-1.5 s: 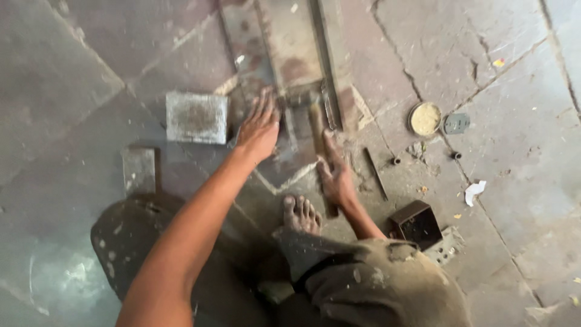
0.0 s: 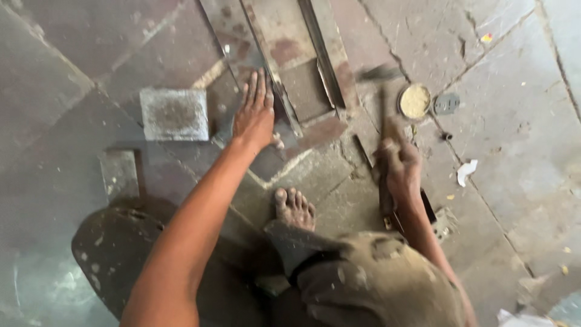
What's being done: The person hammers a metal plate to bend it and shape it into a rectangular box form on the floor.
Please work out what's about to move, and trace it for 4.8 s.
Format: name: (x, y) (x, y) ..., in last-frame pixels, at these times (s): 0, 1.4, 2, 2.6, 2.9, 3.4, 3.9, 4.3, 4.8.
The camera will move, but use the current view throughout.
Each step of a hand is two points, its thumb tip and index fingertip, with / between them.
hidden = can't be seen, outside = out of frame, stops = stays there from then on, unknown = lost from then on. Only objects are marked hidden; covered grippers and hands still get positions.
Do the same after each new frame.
ball-peen hammer with wooden handle: (386, 132) (353, 127) (351, 114) (333, 113) (434, 122) (453, 147) (485, 158) (457, 134) (319, 118)
rusty metal plate with raised rails and rectangular cutout: (283, 55) (296, 45) (287, 43) (288, 38) (283, 39) (289, 31) (289, 29) (291, 21) (292, 35)
left hand: (279, 137)/(264, 80) (272, 133)/(268, 80) (273, 138)/(267, 86) (271, 132)/(266, 84) (274, 145)/(262, 77) (279, 140)/(269, 74) (281, 141)/(269, 75) (282, 137)/(269, 69) (284, 133)/(272, 64)
right hand: (372, 152)/(377, 133) (354, 148)/(367, 124) (337, 141)/(349, 116) (324, 132)/(337, 102) (385, 180)/(383, 163) (365, 164)/(363, 154) (374, 160)/(372, 152) (349, 167)/(347, 154) (328, 130)/(324, 138)

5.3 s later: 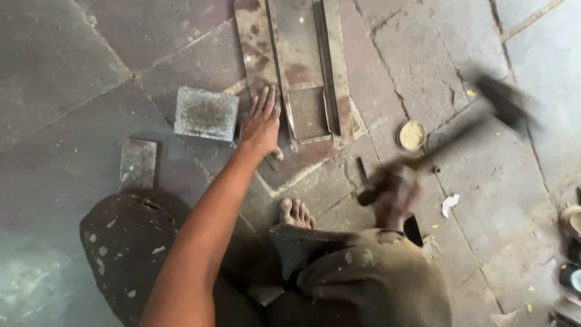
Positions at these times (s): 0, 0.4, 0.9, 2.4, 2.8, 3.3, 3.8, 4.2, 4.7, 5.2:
ball-peen hammer with wooden handle: (445, 141) (393, 164) (426, 192) (314, 143) (323, 129) (315, 139) (316, 162) (320, 171) (314, 145) (336, 177)
rusty metal plate with raised rails and rectangular cutout: (296, 64) (297, 68) (294, 71) (298, 72) (297, 73) (293, 68) (293, 72) (292, 68) (294, 70) (285, 85)
left hand: (280, 159)/(275, 96) (279, 160)/(275, 95) (277, 161)/(272, 98) (279, 155)/(275, 102) (278, 156)/(274, 104) (275, 153)/(272, 98) (274, 153)/(271, 100) (275, 155)/(269, 98) (275, 140)/(273, 97) (272, 107)/(273, 93)
right hand: (378, 166)/(366, 171) (355, 198)/(352, 196) (360, 186)/(357, 183) (315, 161)/(320, 165) (316, 151)/(318, 154) (310, 163)/(319, 160) (313, 180)/(319, 180) (320, 189)/(325, 187) (314, 162)/(318, 164) (330, 192)/(332, 202)

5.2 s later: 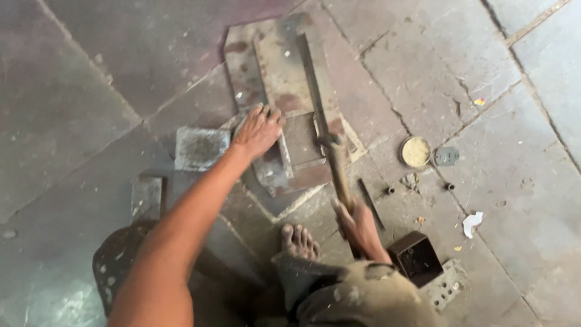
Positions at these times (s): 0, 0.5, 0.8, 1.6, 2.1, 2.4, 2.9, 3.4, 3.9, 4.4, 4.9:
ball-peen hammer with wooden handle: (342, 186) (425, 212) (404, 173) (374, 125) (338, 141) (338, 135) (347, 124) (360, 92) (370, 123) (347, 151) (327, 154)
rusty metal plate with raised rails and rectangular cutout: (286, 102) (335, 74) (308, 136) (320, 130) (317, 128) (319, 126) (323, 135) (318, 130) (317, 125) (318, 122) (316, 127)
left hand: (275, 124)/(275, 111) (365, 46)/(363, 50) (319, 101)/(311, 108) (286, 142)/(262, 86) (284, 137)/(264, 82) (285, 138)/(264, 81) (288, 141)/(269, 87) (286, 143)/(269, 93) (284, 139)/(264, 82) (287, 134)/(263, 77) (285, 130)/(266, 78)
right hand: (337, 202)/(341, 211) (399, 222)/(400, 230) (394, 187)/(414, 168) (361, 146)/(364, 123) (350, 147)/(353, 134) (348, 139)/(348, 132) (350, 131)/(349, 134) (352, 112)/(350, 98) (358, 139)/(360, 126) (355, 159)/(356, 158) (352, 138)/(351, 123)

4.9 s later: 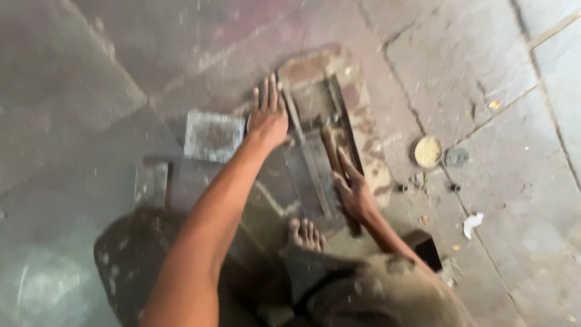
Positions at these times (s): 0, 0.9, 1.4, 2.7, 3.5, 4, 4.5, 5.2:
ball-peen hammer with wooden handle: (337, 165) (342, 137) (331, 128) (343, 147) (373, 127) (335, 131) (355, 151) (365, 159)
rusty metal plate with raised rails and rectangular cutout: (327, 134) (331, 140) (329, 138) (336, 127) (336, 126) (337, 140) (334, 123) (332, 132)
right hand: (364, 153)/(365, 135) (344, 144)/(349, 131) (344, 133)/(342, 111) (350, 158)/(349, 159) (341, 140)/(344, 139) (337, 148)/(338, 142) (356, 176)/(357, 179) (341, 166)/(340, 172)

